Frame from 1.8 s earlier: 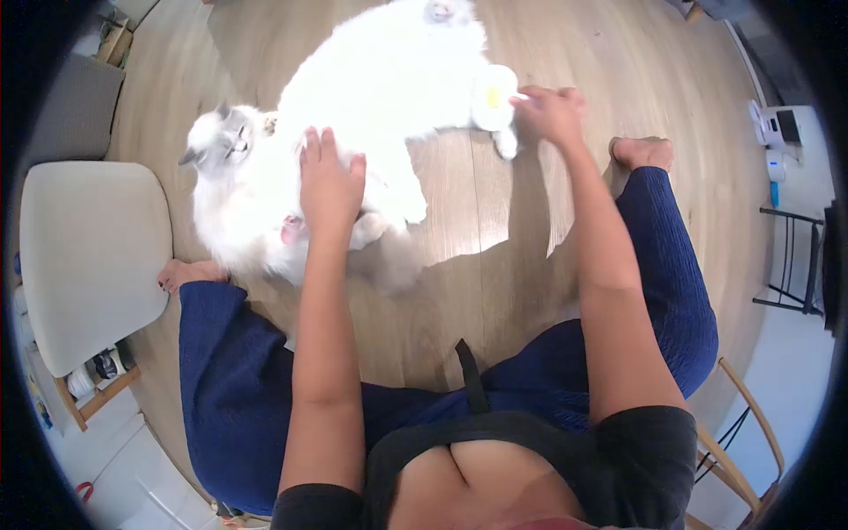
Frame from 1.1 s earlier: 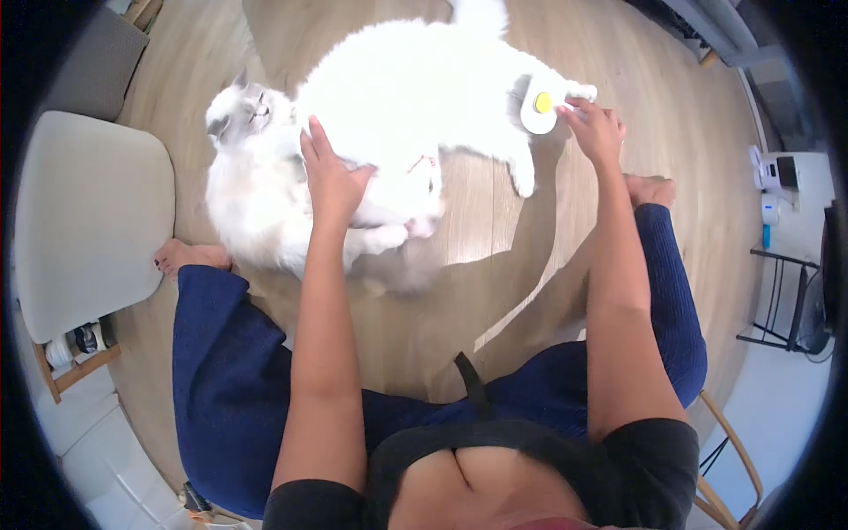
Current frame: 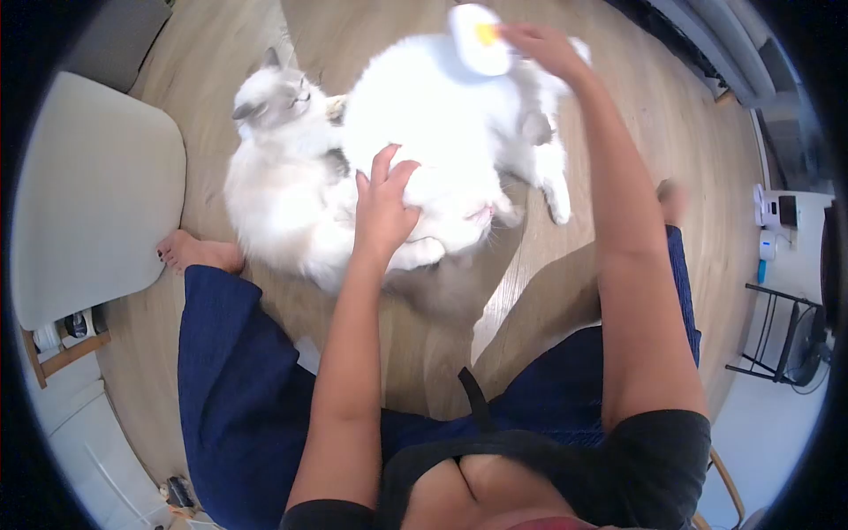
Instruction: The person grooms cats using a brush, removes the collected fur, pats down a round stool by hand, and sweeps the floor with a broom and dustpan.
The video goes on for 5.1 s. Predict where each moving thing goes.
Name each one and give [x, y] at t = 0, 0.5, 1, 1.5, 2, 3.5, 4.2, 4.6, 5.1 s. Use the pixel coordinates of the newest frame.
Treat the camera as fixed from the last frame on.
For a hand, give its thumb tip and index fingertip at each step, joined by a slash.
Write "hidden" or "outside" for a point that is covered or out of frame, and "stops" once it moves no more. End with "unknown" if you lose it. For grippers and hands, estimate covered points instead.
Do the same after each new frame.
white pet brush with yellow button: [488, 38] [521, 55] [419, 90] [442, 141] [513, 81] [628, 155] [557, 90] [499, 192] [404, 94]
left hand: [408, 204]/[416, 169] [412, 208]/[425, 171] [408, 205]/[425, 171] [408, 206]/[430, 171] [418, 201]/[443, 169] [435, 188]/[418, 132] [443, 174]/[436, 140] [379, 162]/[376, 143] [341, 170]/[344, 161]
right hand: [499, 31]/[496, 34] [524, 49]/[543, 49] [421, 77]/[433, 67] [450, 124]/[462, 105] [521, 78]/[533, 70] [649, 159]/[610, 174] [584, 142]/[585, 99] [543, 203]/[526, 179] [420, 83]/[424, 82]

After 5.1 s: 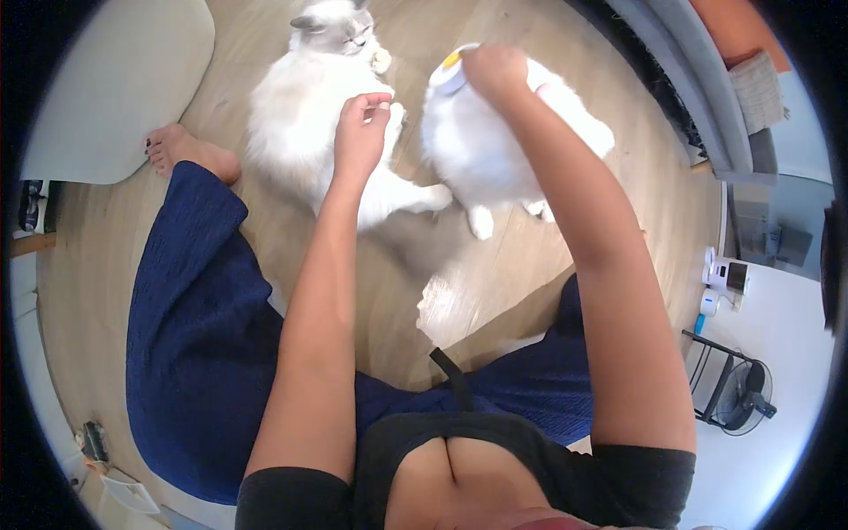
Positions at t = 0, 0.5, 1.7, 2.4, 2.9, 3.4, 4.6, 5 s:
white pet brush with yellow button: [454, 68] [551, 80] [573, 241] [518, 167] [498, 147] [463, 222] [301, 73] [374, 218]
left hand: [384, 107]/[386, 101] [414, 118]/[421, 112] [544, 177]/[589, 164] [537, 97]/[546, 70] [506, 78]/[499, 43] [405, 61]/[398, 44] [305, 144]/[282, 131] [274, 122]/[260, 111]
right hand: [473, 63]/[473, 65] [590, 100]/[584, 73] [562, 273]/[584, 257] [499, 196]/[519, 174] [503, 181]/[505, 151] [485, 246]/[476, 221] [319, 108]/[316, 75] [406, 253]/[386, 216]

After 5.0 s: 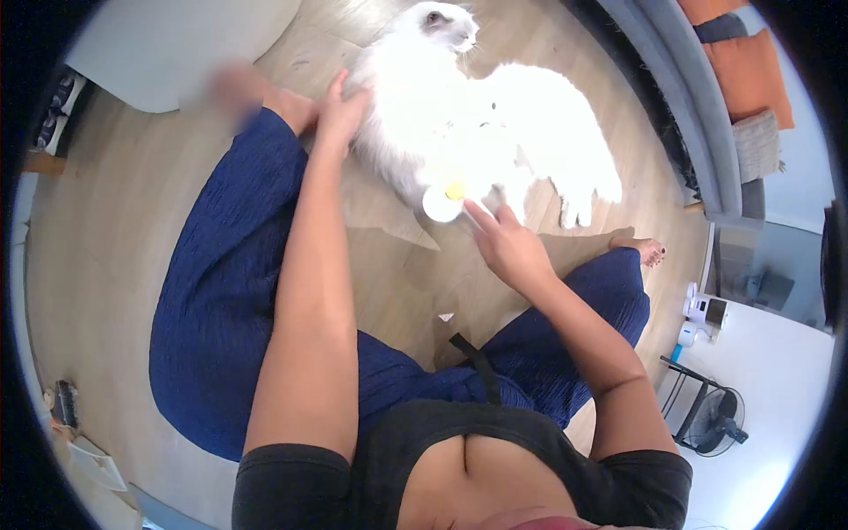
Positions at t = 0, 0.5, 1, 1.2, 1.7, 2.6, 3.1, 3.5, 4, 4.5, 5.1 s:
white pet brush with yellow button: [457, 196] [418, 4] [422, 124] [454, 176] [426, 44] [441, 115] [481, 159] [427, 23] [463, 151] [463, 86] [535, 162]
left hand: [369, 91]/[347, 78] [443, 140]/[418, 101] [361, 75]/[366, 68] [368, 93]/[354, 75] [402, 115]/[383, 79] [409, 102]/[404, 84] [441, 120]/[407, 110] [412, 120]/[390, 127] [410, 87]/[388, 65] [386, 101]/[373, 72] [459, 139]/[457, 127]
right hand: [480, 230]/[469, 195] [419, 23]/[424, 13] [448, 175]/[437, 137] [480, 224]/[470, 188] [436, 67]/[434, 47] [463, 162]/[455, 131] [505, 214]/[503, 177] [434, 47]/[434, 27] [496, 188]/[488, 161] [464, 109]/[459, 92] [562, 187]/[538, 173]

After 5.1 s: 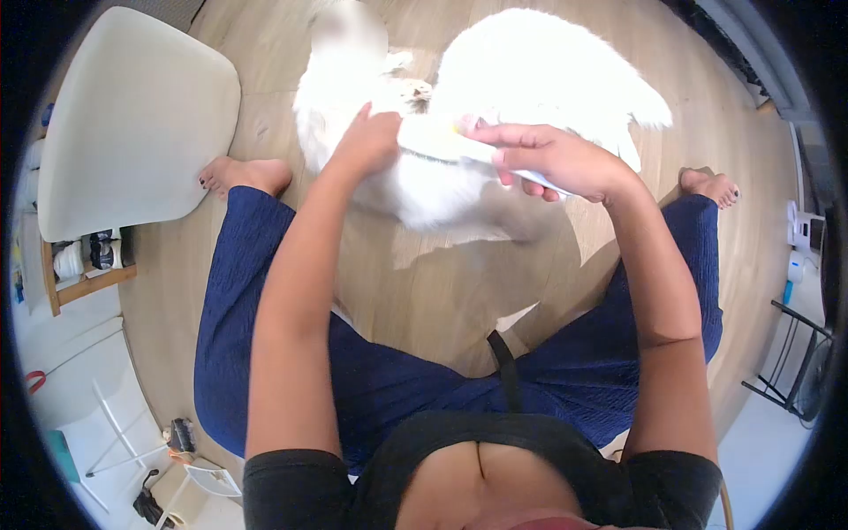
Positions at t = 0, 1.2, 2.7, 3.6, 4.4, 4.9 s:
white pet brush with yellow button: [457, 142] [436, 176] [542, 227] [605, 126] [646, 142] [707, 226]
left hand: [411, 139]/[411, 123] [393, 252]/[414, 229] [395, 268]/[401, 268] [413, 261]/[427, 257] [418, 251]/[436, 246] [504, 257]/[537, 236]
right hand: [500, 159]/[477, 149] [464, 207]/[447, 176] [574, 257]/[554, 234] [626, 158]/[615, 132] [655, 169]/[649, 149] [725, 257]/[707, 223]

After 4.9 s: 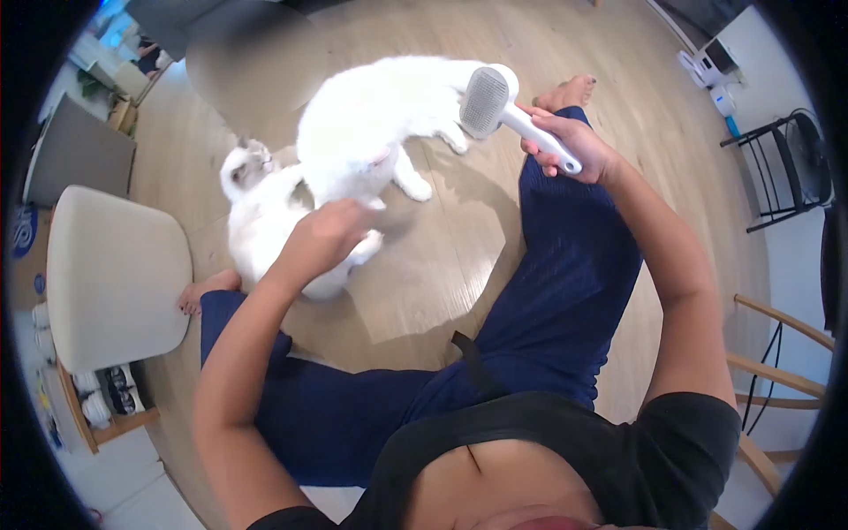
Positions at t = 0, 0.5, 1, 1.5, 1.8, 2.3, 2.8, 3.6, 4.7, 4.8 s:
white pet brush with yellow button: [505, 111] [441, 88] outside [104, 115] [112, 137] [132, 134] [149, 140] hidden hidden hidden
clump of cat fur: hidden hidden hidden hidden hidden [122, 137] [131, 162] hidden hidden hidden
left hand: [358, 239]/[372, 213] [413, 164]/[299, 28] unknown
right hand: [536, 116]/[511, 110] [498, 156]/[439, 48] outside [93, 158]/[119, 82] [109, 164]/[117, 132] [127, 150]/[140, 123] [145, 149]/[157, 137] unknown

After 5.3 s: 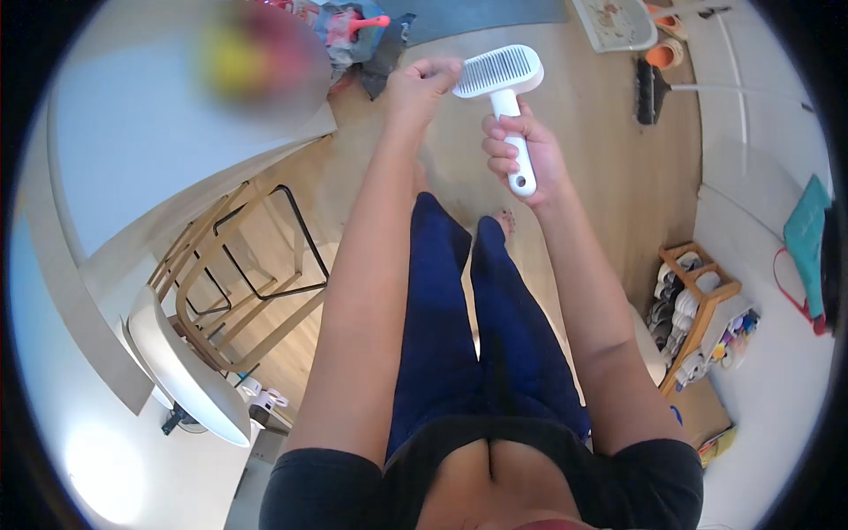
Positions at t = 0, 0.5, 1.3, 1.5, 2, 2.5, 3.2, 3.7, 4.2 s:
white pet brush with yellow button: [504, 95] [388, 1] outside outside outside outside outside outside outside
pink litter scoop: [355, 24] [355, 24] [342, 19] [344, 23] [344, 17] [338, 2] outside [327, 3] outside
clump of cat fur: [452, 72] [327, 19] [319, 7] [321, 12] [329, 12] [345, 30] [338, 29] hidden hidden
left hand: [453, 67]/[452, 64] [320, 20]/[326, 22] [324, 48]/[321, 49] [344, 52]/[342, 52] [338, 15]/[333, 8] [332, 40]/[333, 43] [329, 36]/[333, 30] [323, 36]/[320, 34] outside
right hand: [506, 121]/[506, 95] [371, 20]/[398, 1] [360, 10]/outside [363, 18]/outside [359, 11]/outside outside outside outside outside

